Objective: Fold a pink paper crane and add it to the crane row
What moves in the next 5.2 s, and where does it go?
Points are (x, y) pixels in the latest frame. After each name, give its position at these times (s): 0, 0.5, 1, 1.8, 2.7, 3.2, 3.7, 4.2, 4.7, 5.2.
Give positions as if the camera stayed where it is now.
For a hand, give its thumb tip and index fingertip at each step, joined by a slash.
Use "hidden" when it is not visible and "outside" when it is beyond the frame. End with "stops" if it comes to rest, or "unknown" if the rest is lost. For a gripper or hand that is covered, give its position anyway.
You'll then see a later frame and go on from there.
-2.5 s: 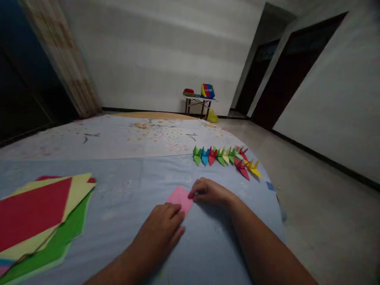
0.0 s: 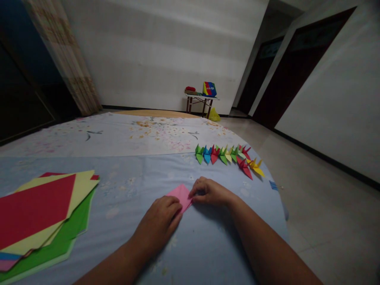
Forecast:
left hand: (181, 215)/(185, 212) (180, 218)/(186, 216) (177, 226)/(181, 227) (176, 226)/(190, 216) (174, 225)/(187, 219) (173, 226)/(189, 221) (174, 226)/(187, 223) (170, 228)/(190, 219) stops
right hand: (193, 201)/(189, 199) (189, 196)/(189, 196) (185, 197)/(187, 195) (185, 195)/(187, 195) (186, 194)/(188, 194) (186, 195)/(188, 194) (186, 195)/(188, 194) (186, 195)/(187, 194) (186, 195)/(189, 193) (186, 193)/(192, 191)

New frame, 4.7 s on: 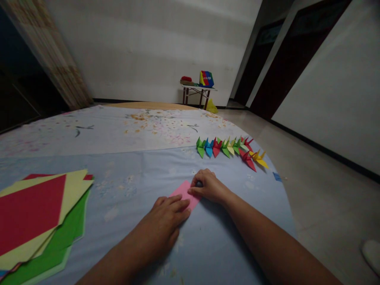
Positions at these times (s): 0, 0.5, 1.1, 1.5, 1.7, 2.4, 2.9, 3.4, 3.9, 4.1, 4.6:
pink folded origami paper: (185, 196) (185, 196) (185, 196) (186, 197) (187, 197) (186, 199) (183, 200) (184, 198) (180, 189) stops
left hand: (174, 228)/(194, 214) (174, 228)/(194, 214) (172, 227)/(193, 215) (167, 224)/(185, 220) (172, 224)/(189, 208) (175, 214)/(190, 203) (182, 215)/(189, 204) (184, 214)/(188, 198) (176, 204)/(183, 192) (172, 199)/(181, 189) (171, 202)/(180, 193)
right hand: (189, 191)/(192, 189) (190, 189)/(195, 187) (191, 189)/(195, 183) (192, 188)/(196, 183) (191, 187)/(196, 183) (193, 192)/(195, 191) (185, 193)/(185, 190) (192, 195)/(193, 192) (185, 187)/(182, 182) (180, 206)/(178, 196) (185, 198)/(182, 197)

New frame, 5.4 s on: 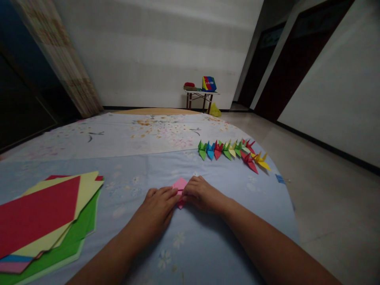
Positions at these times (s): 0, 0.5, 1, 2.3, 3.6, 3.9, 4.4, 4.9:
left hand: (173, 208)/(183, 198) (172, 207)/(178, 202) (172, 213)/(181, 199) (179, 198)/(181, 198) (177, 206)/(179, 202) stops
right hand: (183, 200)/(184, 199) (181, 194)/(182, 195) (180, 192)/(179, 189) (183, 198)/(180, 192) (182, 196)/(181, 192) (183, 196)/(181, 191) (190, 191)/(190, 188) (193, 190)/(191, 187)

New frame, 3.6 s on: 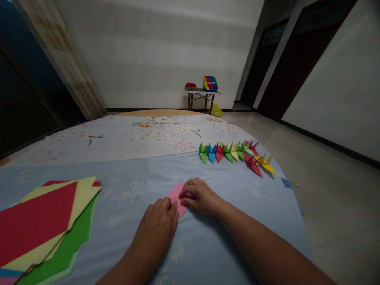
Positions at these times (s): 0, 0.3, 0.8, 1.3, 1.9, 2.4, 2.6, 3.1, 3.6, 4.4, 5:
left hand: (176, 214)/(179, 209) (176, 214)/(180, 205) (176, 213)/(180, 207) (175, 216)/(185, 204) (176, 217)/(185, 205) (176, 216)/(184, 204) (175, 216)/(184, 203) (177, 217)/(187, 202) stops
right hand: (182, 203)/(180, 199) (182, 203)/(180, 198) (190, 197)/(190, 194) (193, 196)/(192, 193) (197, 194)/(196, 192) (194, 197)/(195, 194) (194, 195)/(195, 194) (194, 195)/(195, 194) (195, 194)/(196, 193) (195, 194)/(196, 192) (192, 196)/(193, 190)

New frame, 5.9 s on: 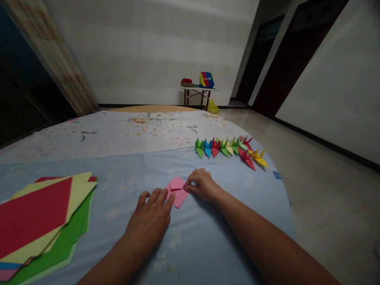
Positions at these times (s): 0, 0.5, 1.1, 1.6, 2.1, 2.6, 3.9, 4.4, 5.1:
left hand: (166, 211)/(175, 198) (159, 212)/(173, 200) (171, 207)/(174, 200) (172, 203)/(174, 195) (167, 196)/(171, 192) (177, 210)/(178, 200) (177, 205)/(180, 199) (177, 204)/(180, 200) (178, 212)/(188, 206)
right hand: (185, 189)/(185, 187) (185, 190)/(185, 188) (185, 193)/(175, 192) (184, 197)/(178, 193) (182, 192)/(180, 190) (181, 191)/(180, 190) (182, 199)/(180, 189) (180, 190)/(180, 188) (180, 190)/(181, 188)

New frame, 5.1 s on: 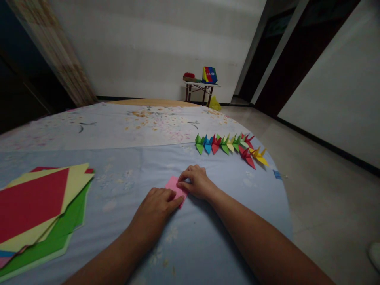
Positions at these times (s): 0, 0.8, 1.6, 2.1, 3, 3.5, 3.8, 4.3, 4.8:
left hand: (175, 207)/(185, 202) (168, 214)/(183, 205) (167, 214)/(182, 203) (172, 215)/(184, 204) (170, 216)/(185, 203) (169, 217)/(186, 203) (167, 217)/(186, 202) (169, 198)/(176, 184) (170, 187)/(173, 180)

